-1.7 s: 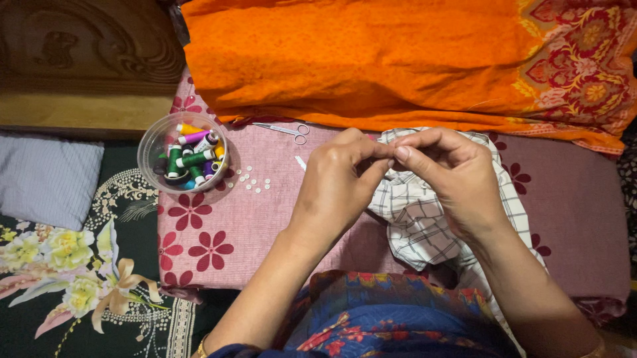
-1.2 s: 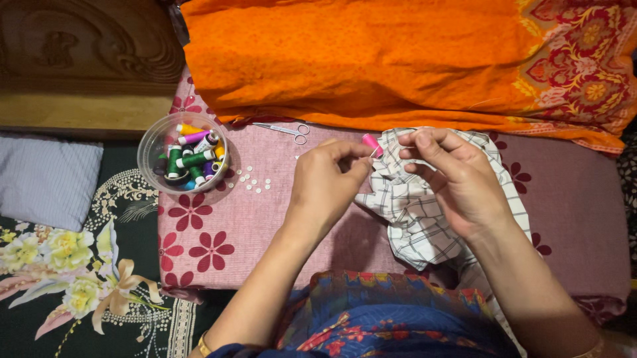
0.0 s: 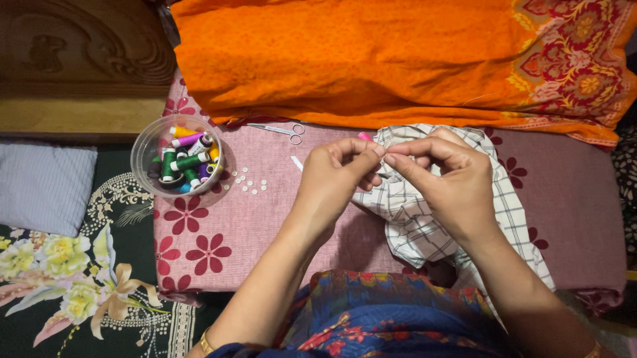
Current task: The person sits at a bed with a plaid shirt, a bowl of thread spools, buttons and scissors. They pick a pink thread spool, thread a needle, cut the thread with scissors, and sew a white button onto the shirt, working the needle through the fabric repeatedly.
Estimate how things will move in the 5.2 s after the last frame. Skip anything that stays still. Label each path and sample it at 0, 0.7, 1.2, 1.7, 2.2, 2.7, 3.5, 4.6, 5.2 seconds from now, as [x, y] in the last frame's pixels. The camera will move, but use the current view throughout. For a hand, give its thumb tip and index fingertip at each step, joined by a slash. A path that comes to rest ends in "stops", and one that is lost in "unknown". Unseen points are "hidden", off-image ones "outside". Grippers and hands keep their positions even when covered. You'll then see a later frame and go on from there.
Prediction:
sewing needle: [383, 153] [393, 156] [403, 157] [408, 156] [412, 157] [414, 157] [414, 160] stops
left hand: [375, 152]/[382, 156] [387, 164]/[393, 156] [400, 168]/[400, 157] [404, 167]/[403, 154] [407, 166]/[405, 152] [406, 168]/[408, 151] [406, 169]/[409, 156] stops
right hand: [391, 162]/[393, 149] [412, 150]/[406, 145] [421, 146]/[414, 143] [424, 148]/[418, 146] [431, 148]/[422, 145] [434, 147]/[425, 146] [433, 150]/[425, 146] [434, 155]/[429, 150] [431, 156]/[425, 148]

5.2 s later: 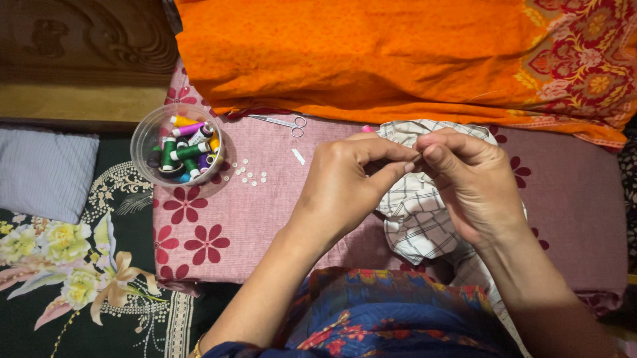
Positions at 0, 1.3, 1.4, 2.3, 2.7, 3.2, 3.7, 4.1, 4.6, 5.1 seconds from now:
pink thread spool: [367, 129] [367, 129] [367, 129] [367, 129] [365, 138] [376, 136] [372, 147] [353, 147] [355, 147] [353, 142]
sewing needle: [416, 158] [362, 152] [361, 149] [317, 165] [310, 157] [317, 161] [311, 163] [306, 163] [320, 158] hidden
left hand: [409, 166]/[411, 153] [357, 159]/[356, 152] [352, 158]/[350, 150] [311, 142]/[313, 142] [302, 137]/[304, 137] [310, 140]/[312, 140] [303, 142]/[305, 142] [299, 142]/[302, 143] [315, 141]/[317, 142] [358, 142]/[358, 137]
right hand: [432, 152]/[427, 144] [443, 144]/[436, 147] [440, 153]/[431, 157] [452, 186]/[451, 189] [445, 171]/[447, 169] [338, 160]/[344, 149] [375, 167]/[372, 172] [425, 174]/[424, 179] [412, 152]/[419, 151] [362, 147]/[360, 136]

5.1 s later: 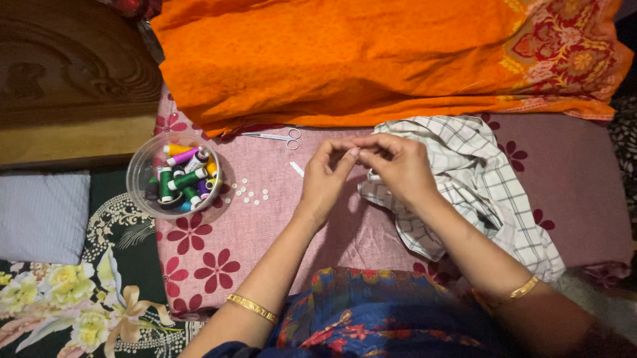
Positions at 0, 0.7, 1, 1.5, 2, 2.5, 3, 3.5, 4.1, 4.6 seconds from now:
pink thread spool: [348, 146] [343, 139] [328, 138] [358, 144] [344, 141] [354, 151] [356, 151] [344, 161] [328, 173] [308, 182]
left hand: [355, 148]/[354, 143] [350, 157]/[355, 164] [332, 156]/[337, 164] [331, 154]/[335, 164] [344, 151]/[349, 157] [328, 148]/[333, 155] [346, 149]/[349, 155] [365, 163]/[361, 161] [333, 158]/[337, 164] [308, 161]/[314, 168]
right hand: [359, 152]/[356, 141] [458, 119]/[452, 120] [466, 129]/[461, 128] [423, 144]/[426, 134] [372, 147]/[373, 151] [438, 148]/[437, 149] [362, 153]/[361, 154] [391, 162]/[389, 166] [383, 157]/[381, 158] [366, 142]/[362, 147]

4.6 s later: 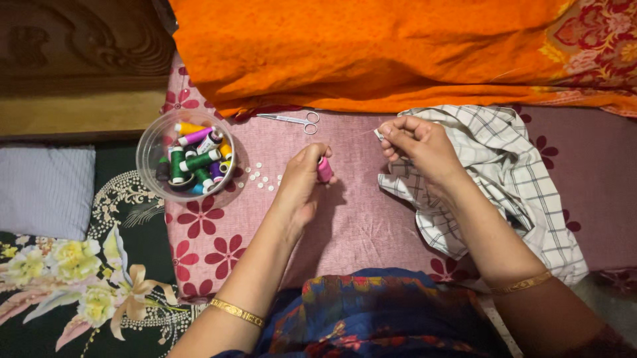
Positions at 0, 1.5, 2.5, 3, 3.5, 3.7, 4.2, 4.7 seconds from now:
pink thread spool: [324, 169] hidden hidden [299, 187] [300, 189] [305, 187] [319, 183] [311, 182]
small steel scissors: [294, 120] [294, 120] [294, 120] [307, 129] [315, 140] [322, 143] [321, 148] [354, 120]
left hand: [324, 146]/[330, 154] [337, 151]/[342, 130] [317, 164]/[318, 170] [307, 169]/[309, 173] [308, 171]/[310, 176] [319, 162]/[319, 167] [331, 157]/[332, 162] [326, 155]/[326, 159]
right hand: [387, 130]/[382, 134] [370, 142]/[370, 144] [328, 129]/[327, 122] [333, 141]/[330, 134] [339, 165]/[345, 154] [339, 163]/[349, 139] [336, 164]/[341, 154] [376, 137]/[375, 134]

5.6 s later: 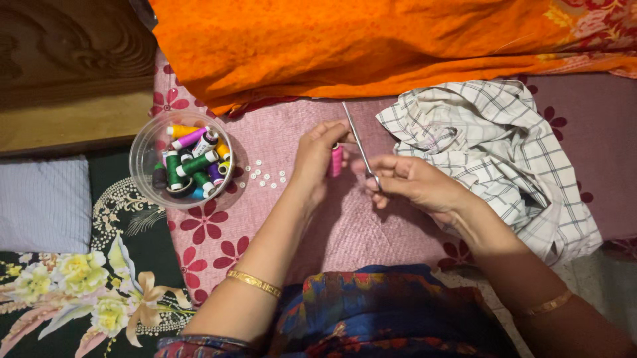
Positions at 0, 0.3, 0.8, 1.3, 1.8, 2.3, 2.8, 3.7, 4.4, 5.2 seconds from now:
pink thread spool: [335, 160] [317, 157] [312, 165] [331, 161] [320, 150] [302, 142] [307, 148] [324, 169] hidden hidden
small steel scissors: [362, 153] [371, 167] [352, 173] [365, 165] [360, 167] [359, 201] [344, 161] [355, 178] stops
left hand: [343, 126]/[348, 125] [330, 126]/[333, 130] [322, 131]/[326, 135] [342, 131]/[341, 136] [340, 137]/[335, 138] [303, 102]/[307, 109] [311, 106]/[315, 114] [321, 127]/[328, 132] [292, 134]/[291, 133] [389, 148]/[387, 152]
right hand: [373, 182]/[358, 170] [382, 182]/[366, 200] [373, 179]/[351, 198] [392, 164]/[363, 189] [369, 172]/[366, 191] [358, 224]/[368, 210] [343, 182]/[356, 162] [357, 140]/[338, 143] [379, 139]/[372, 144] [407, 152]/[397, 155]

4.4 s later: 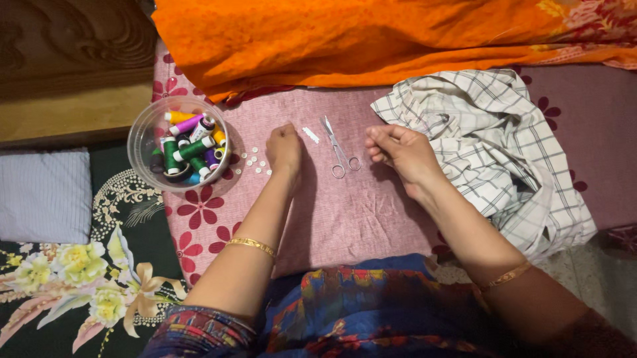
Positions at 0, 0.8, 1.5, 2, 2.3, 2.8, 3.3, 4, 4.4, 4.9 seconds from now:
left hand: [291, 128]/[290, 128] [384, 139]/[383, 143] [363, 113]/[362, 121] [348, 106]/[349, 111] [349, 110]/[350, 116] [393, 145]/[389, 150] [380, 118]/[377, 125] [365, 134]/[361, 142] [359, 129]/[354, 136] [356, 109]/[360, 114]
right hand: [375, 131]/[368, 136] [402, 142]/[393, 145] [412, 131]/[403, 136] [412, 135]/[404, 140] [417, 132]/[410, 140] [400, 124]/[397, 122] [392, 146]/[408, 145] [401, 146]/[400, 143] [413, 153]/[417, 157] [470, 137]/[468, 140]

